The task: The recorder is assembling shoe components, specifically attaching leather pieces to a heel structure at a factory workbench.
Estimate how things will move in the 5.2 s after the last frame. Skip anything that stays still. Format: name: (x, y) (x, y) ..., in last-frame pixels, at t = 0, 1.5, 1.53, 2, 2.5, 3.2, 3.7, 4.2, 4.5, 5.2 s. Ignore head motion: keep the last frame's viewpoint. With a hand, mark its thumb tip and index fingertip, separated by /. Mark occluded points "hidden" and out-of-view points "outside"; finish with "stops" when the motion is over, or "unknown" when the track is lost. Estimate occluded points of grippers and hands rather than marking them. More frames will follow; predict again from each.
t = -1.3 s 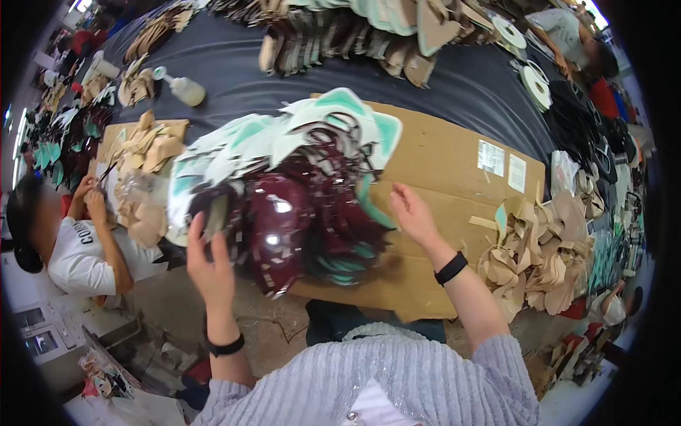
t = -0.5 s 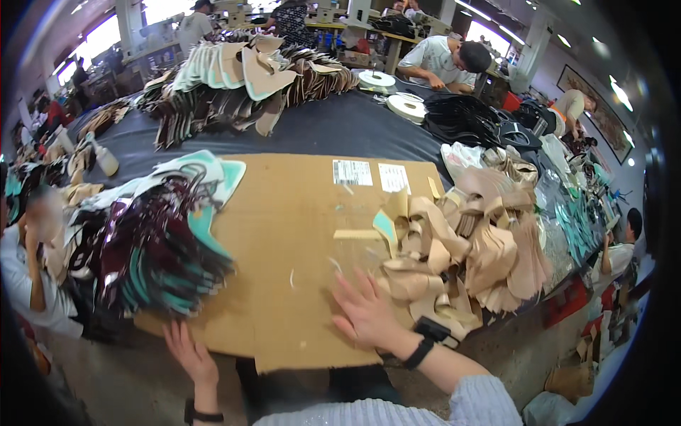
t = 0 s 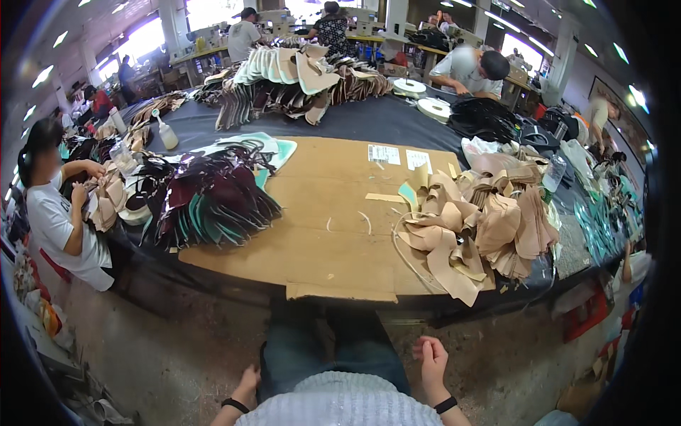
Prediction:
burgundy shoe upper with white and teal backing: hidden hidden hidden hidden hidden (275, 123) (327, 217) (338, 201) (340, 210) (370, 181)
left hand: (264, 368)/(259, 367) (243, 370)/(247, 372) (234, 373)/(238, 374) (123, 401)/(124, 405) (283, 153)/(277, 147) (283, 133)/(288, 132) (323, 245)/(323, 246) (316, 164)/(328, 172) (311, 176)/(323, 182) (285, 207)/(281, 200)
right hand: (425, 345)/(420, 341) (441, 343)/(440, 345) (442, 341)/(442, 344) (525, 315)/(533, 317) (534, 214)/(529, 191) (371, 168)/(353, 182) (340, 207)/(344, 209) (358, 191)/(367, 184) (361, 185)/(358, 185) (406, 231)/(412, 202)

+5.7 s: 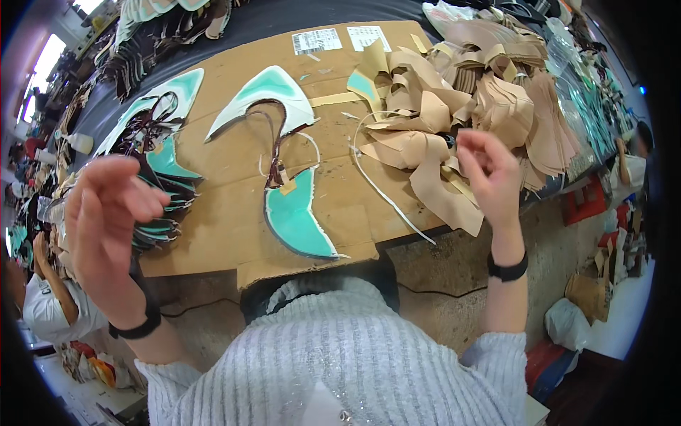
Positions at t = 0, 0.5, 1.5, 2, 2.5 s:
beige leather lining piece: hidden hidden (449, 7) (464, 20) (526, 14)
left hand: (78, 192)/(132, 160) (335, 93)/(338, 106) (441, 73)/(436, 44) (444, 61)/(453, 47) (423, 69)/(424, 54)
right hand: (463, 150)/(462, 136) (427, 116)/(418, 108) outside outside unknown

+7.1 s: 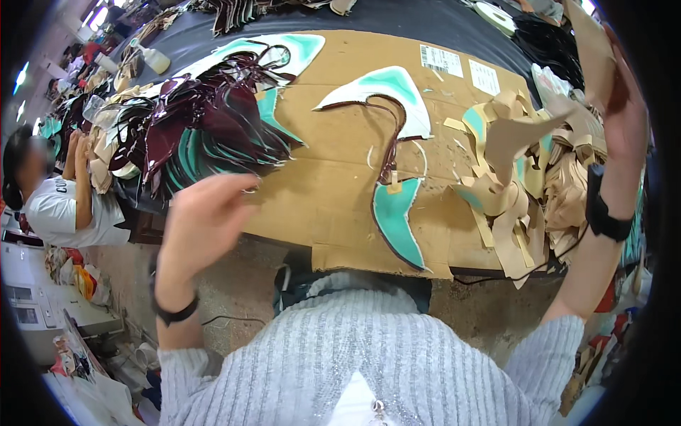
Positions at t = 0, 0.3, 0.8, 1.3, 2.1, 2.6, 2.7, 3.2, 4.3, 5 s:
burgundy shoe upper with white and teal backing: (393, 149) (395, 139) (416, 107) (427, 95) (403, 152) (394, 146) stops
beige leather lining piece: (580, 101) (575, 114) (497, 154) (501, 152) (535, 162) (505, 7) outside (473, 61) (393, 45) (301, 56)
left hand: (257, 213)/(267, 188) (387, 187)/(411, 170) (415, 148)/(434, 135) (399, 144)/(392, 134) (387, 179)/(403, 160) (448, 132)/(442, 89) (449, 123)/(440, 101) (364, 78)/(362, 78) (359, 42)/(387, 25) outside

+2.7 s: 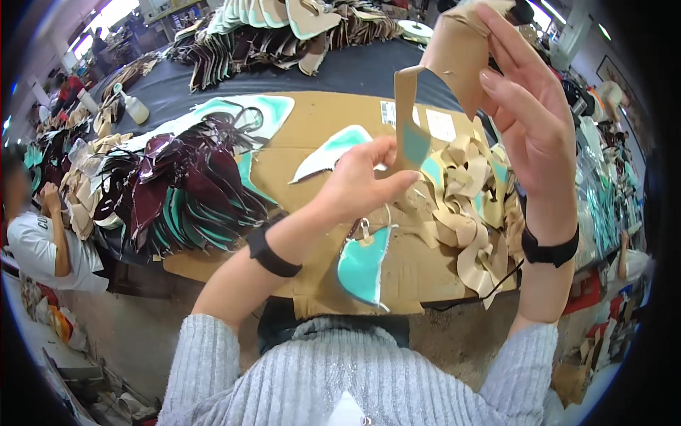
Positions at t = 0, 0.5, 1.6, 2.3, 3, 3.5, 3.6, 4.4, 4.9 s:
beige leather lining piece: (428, 69) (429, 121) (361, 117) (287, 134) (396, 185) (420, 133) (437, 162) (429, 188) (376, 196)
left hand: (409, 179)/(401, 159) (336, 145)/(334, 145) (332, 117)/(356, 100) (297, 42)/(301, 54) (300, 24)/(350, 21) (341, 83)/(353, 76) (336, 117)/(326, 112) (375, 241)/(384, 224) (372, 245)/(371, 254)
right hand: (494, 57)/(482, 11) (482, 127)/(468, 97) (381, 124)/(372, 111) (386, 45)/(365, 62) (500, 32)/(460, 26) unknown

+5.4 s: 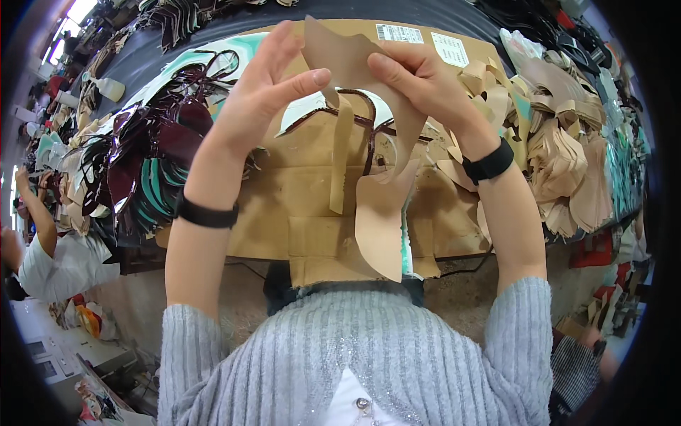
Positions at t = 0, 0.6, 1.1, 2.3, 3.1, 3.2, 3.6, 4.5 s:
beige leather lining piece: (402, 144) (381, 153) (368, 139) (368, 143) (366, 134) (365, 132) (359, 155) (377, 141)
left hand: (317, 66)/(304, 39) (332, 97)/(321, 104) (325, 77)/(318, 84) (241, 105)/(236, 98) (339, 66)/(345, 67) (337, 60)/(342, 64) (323, 97)/(323, 98) (326, 71)/(320, 81)
right hand: (371, 59)/(354, 58) (383, 89)/(379, 94) (379, 76)/(379, 84) (382, 87)/(381, 89) (396, 69)/(380, 59) (398, 68)/(381, 58) (377, 110)/(371, 104) (376, 81)/(378, 86)

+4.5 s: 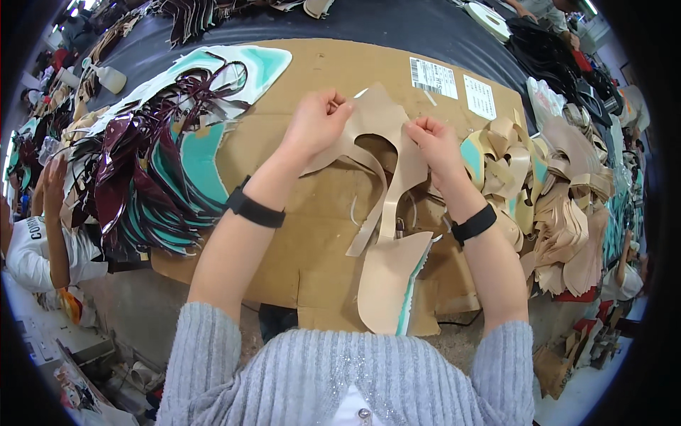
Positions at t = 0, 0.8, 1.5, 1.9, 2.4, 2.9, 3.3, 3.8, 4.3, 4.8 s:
left hand: (354, 107)/(345, 116) (354, 115)/(341, 121) (350, 118)/(340, 123) (351, 118)/(339, 123) (349, 119)/(338, 123) (350, 120)/(339, 125) (352, 120)/(339, 124) (351, 121)/(338, 126) (320, 148)/(308, 142) (323, 155)/(310, 144)

